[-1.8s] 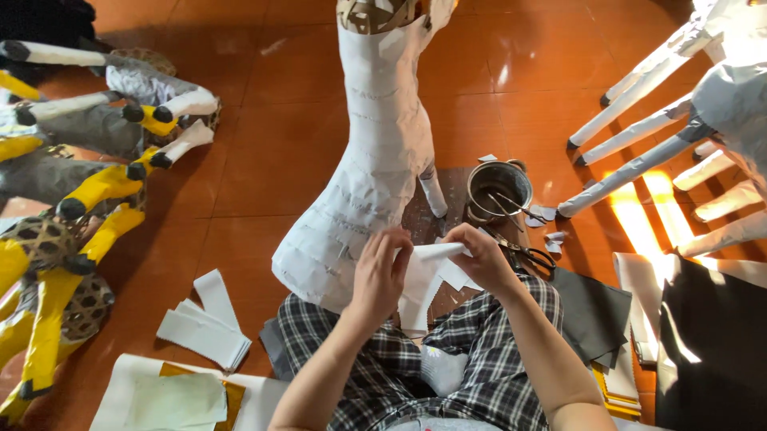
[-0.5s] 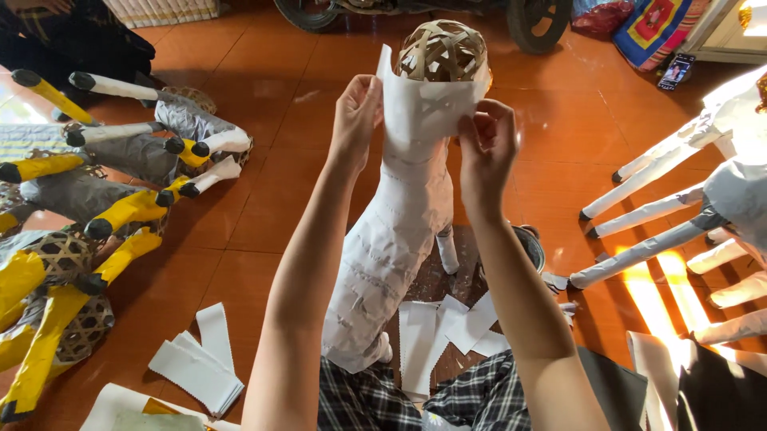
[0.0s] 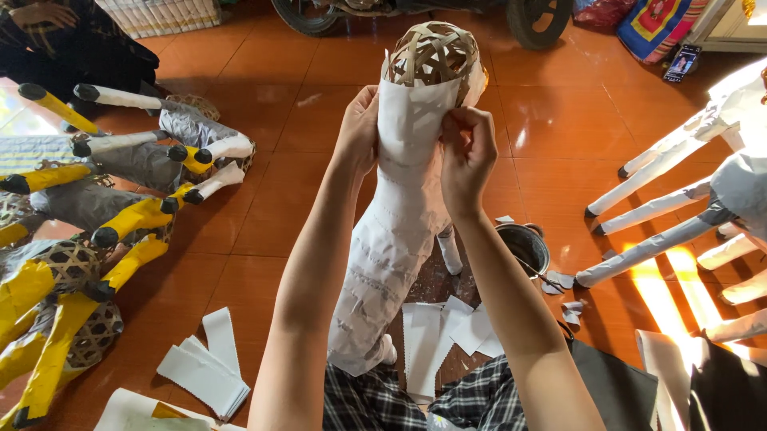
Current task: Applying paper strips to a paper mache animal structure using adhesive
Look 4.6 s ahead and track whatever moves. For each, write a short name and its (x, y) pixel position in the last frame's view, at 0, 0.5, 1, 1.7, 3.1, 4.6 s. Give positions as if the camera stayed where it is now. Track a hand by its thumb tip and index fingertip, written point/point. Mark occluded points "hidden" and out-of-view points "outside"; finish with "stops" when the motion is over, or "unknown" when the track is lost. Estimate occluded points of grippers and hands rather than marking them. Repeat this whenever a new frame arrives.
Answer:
thin glue spreading stick: (516, 275) (516, 275) (516, 275) (518, 267) (432, 325) (515, 285)
left hand: (386, 86)/(391, 95) (351, 129)/(345, 113) (419, 370)/(418, 360) (422, 358)/(413, 359) (433, 362)/(422, 360) (421, 343)/(424, 348)
right hand: (447, 120)/(449, 116) (471, 194)/(486, 192) (421, 369)/(421, 352) (523, 288)/(521, 280) (448, 354)/(443, 339) (527, 322)/(524, 308)

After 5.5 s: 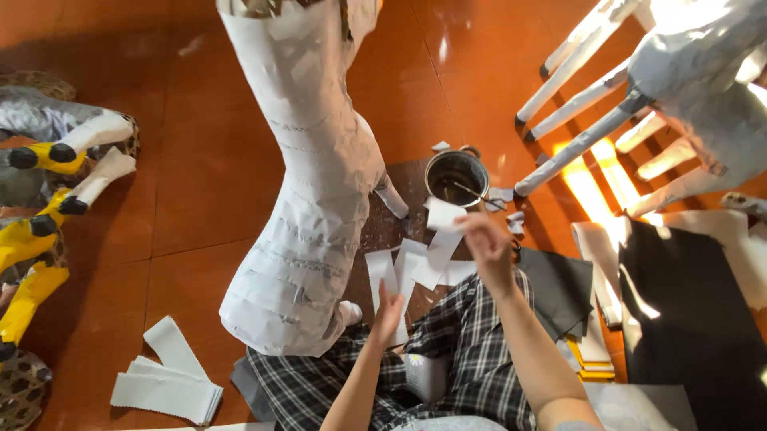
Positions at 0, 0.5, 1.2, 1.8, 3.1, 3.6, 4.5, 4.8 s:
white paper strip: (445, 217) (402, 259) (295, 40) (315, 61) (296, 46) (292, 58) (306, 54) (310, 41)
left hand: (401, 293)/(379, 278) (384, 271)/(379, 265) outside/(102, 66) outside/(212, 14) outside outside (251, 24)/(264, 16) outside/(262, 4)
right hand: (464, 224)/(458, 230) (396, 284)/(395, 243) (389, 56)/(392, 70) (368, 54)/(366, 74) (348, 42)/(352, 67) (338, 46)/(344, 74) (359, 62)/(359, 69) (361, 18)/outside

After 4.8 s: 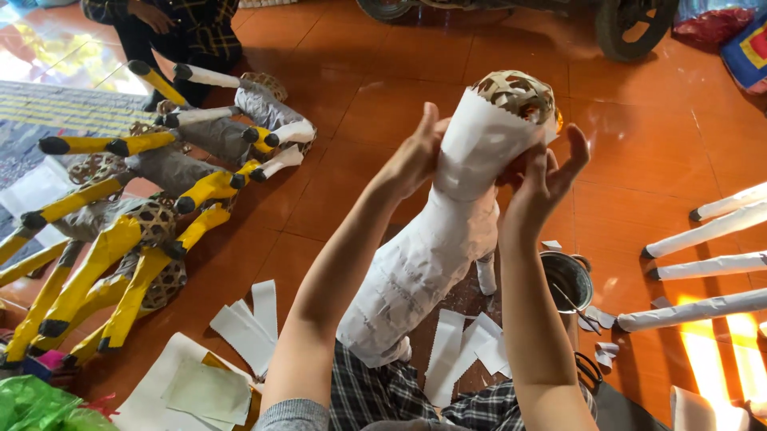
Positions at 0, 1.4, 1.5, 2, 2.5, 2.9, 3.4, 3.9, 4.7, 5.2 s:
white paper mache horse with woven bamboo head: (449, 227) (445, 224) (448, 230) (461, 224) (433, 222) (427, 218) (438, 196) (434, 201) (428, 183) (428, 183)
white paper strip: (491, 138) (519, 114) (519, 114) hidden hidden hidden hidden hidden hidden hidden
white paper strip: (446, 353) (446, 353) (446, 353) (446, 353) (446, 353) (446, 353) (446, 353) (446, 353) (446, 353) (434, 337)
left hand: (432, 100)/(479, 114) (393, 359)/(404, 350) (397, 359)/(399, 345) (362, 295)/(352, 273) (408, 326)/(403, 306) (409, 332)/(405, 308) (407, 290)/(403, 267) (412, 289)/(404, 267) (413, 343)/(415, 340) (417, 338)/(422, 352)
right hand: (548, 147)/(575, 133) (465, 260)/(466, 239) (468, 263)/(465, 247) (457, 280)/(464, 258) (437, 304)/(449, 284) (456, 310)/(464, 288) (451, 290)/(466, 269) (453, 277)/(475, 261) (407, 380)/(416, 372) (425, 369)/(425, 366)

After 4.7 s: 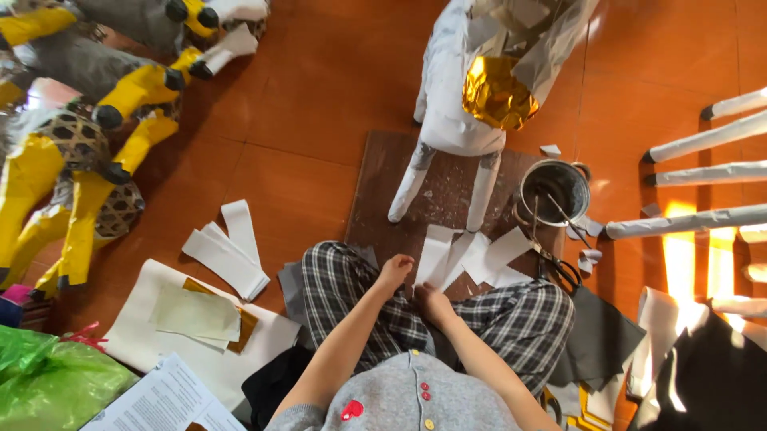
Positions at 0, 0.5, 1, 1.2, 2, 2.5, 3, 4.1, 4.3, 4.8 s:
thin glue spreading stick: (536, 218) (536, 218) (536, 218) (536, 218) (535, 216) (529, 224) (521, 222) (475, 269) (465, 258) (451, 243)
left hand: (412, 263)/(413, 259) (416, 259)/(421, 271) (420, 269)/(410, 276) (421, 284)/(415, 265) (408, 273)/(414, 265) (410, 270)/(416, 263) (419, 261)/(420, 260) (422, 256)/(420, 249) (421, 271)/(421, 260) (427, 271)/(423, 259)
right hand: (406, 298)/(415, 290) (424, 287)/(424, 284) (421, 285)/(415, 280) (465, 246)/(461, 244) (524, 220)/(539, 216) (533, 240)/(541, 240) (525, 246)/(525, 247) (486, 286)/(479, 289) (472, 284)/(473, 272) (467, 273)/(462, 262)

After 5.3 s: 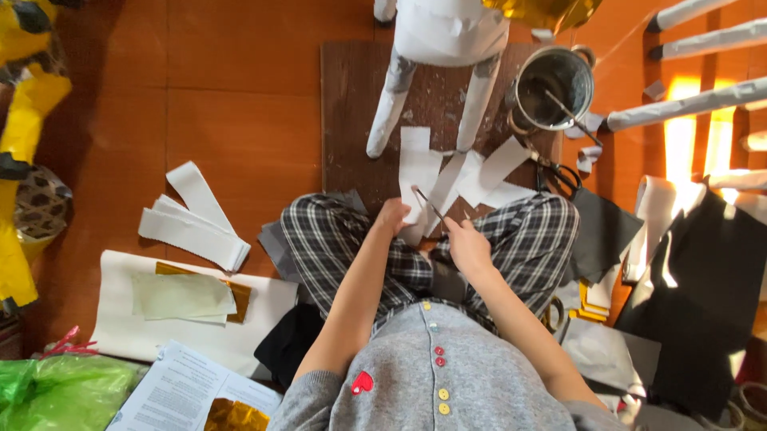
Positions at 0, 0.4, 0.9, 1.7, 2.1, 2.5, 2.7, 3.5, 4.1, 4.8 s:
white paper mache horse with woven bamboo head: (453, 24) (453, 24) (453, 24) (453, 24) (453, 24) (453, 24) (453, 24) outside outside outside
white paper strip: (415, 174) (416, 170) (416, 176) (413, 167) (427, 200) (448, 190) (467, 196) (459, 214) (469, 165) hidden
thin glue spreading stick: (431, 206) (432, 236) (424, 156) (494, 130) (539, 113) stops
left hand: (415, 208)/(414, 202) (406, 200)/(406, 199) (412, 200)/(414, 195) (417, 193)/(423, 191) (417, 193)/(422, 191) (424, 168)/(446, 186) (402, 130)/(372, 103) (383, 107)/(370, 72) (410, 181)/(409, 164) unknown
right hand: (451, 236)/(446, 220) (460, 271)/(452, 257) (443, 194)/(434, 171) (511, 248)/(501, 228) (531, 168)/(527, 134) (460, 190)/(461, 178) (507, 179)/(505, 172) (490, 201)/(484, 200) (549, 146)/(542, 149) unknown

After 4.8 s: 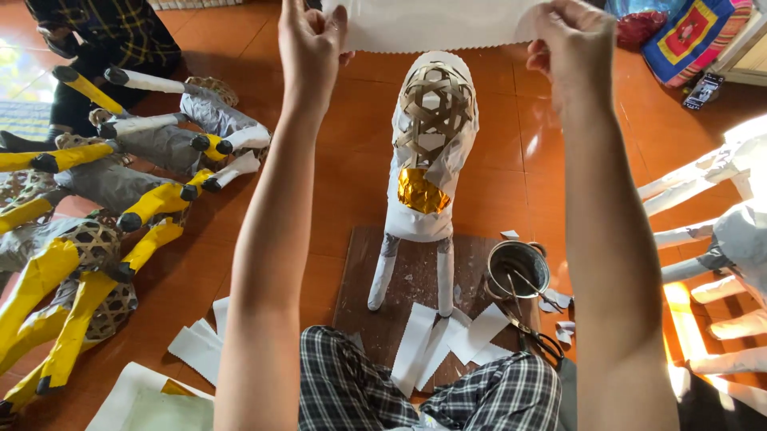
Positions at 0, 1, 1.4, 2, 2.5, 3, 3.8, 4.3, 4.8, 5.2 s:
white paper strip: (437, 24) (431, 64) (426, 58) (414, 61) (413, 68) stops
left hand: (341, 10)/(325, 11) (395, 104)/(408, 92) (404, 114)/(409, 89) (377, 128)/(405, 110) (384, 97)/(381, 87) (390, 98)/(390, 94) (395, 88)/(392, 96) (408, 100)/(406, 97) (415, 101)/(415, 111) (414, 109)/(410, 107)
right hand: (533, 14)/(532, 3) (479, 118)/(464, 104) (471, 121)/(462, 108) (478, 135)/(470, 110) (423, 134)/(430, 99) (400, 140)/(418, 114) (415, 142)/(414, 117) (407, 137)/(418, 114) (419, 140)/(427, 117) (417, 146)/(429, 120)

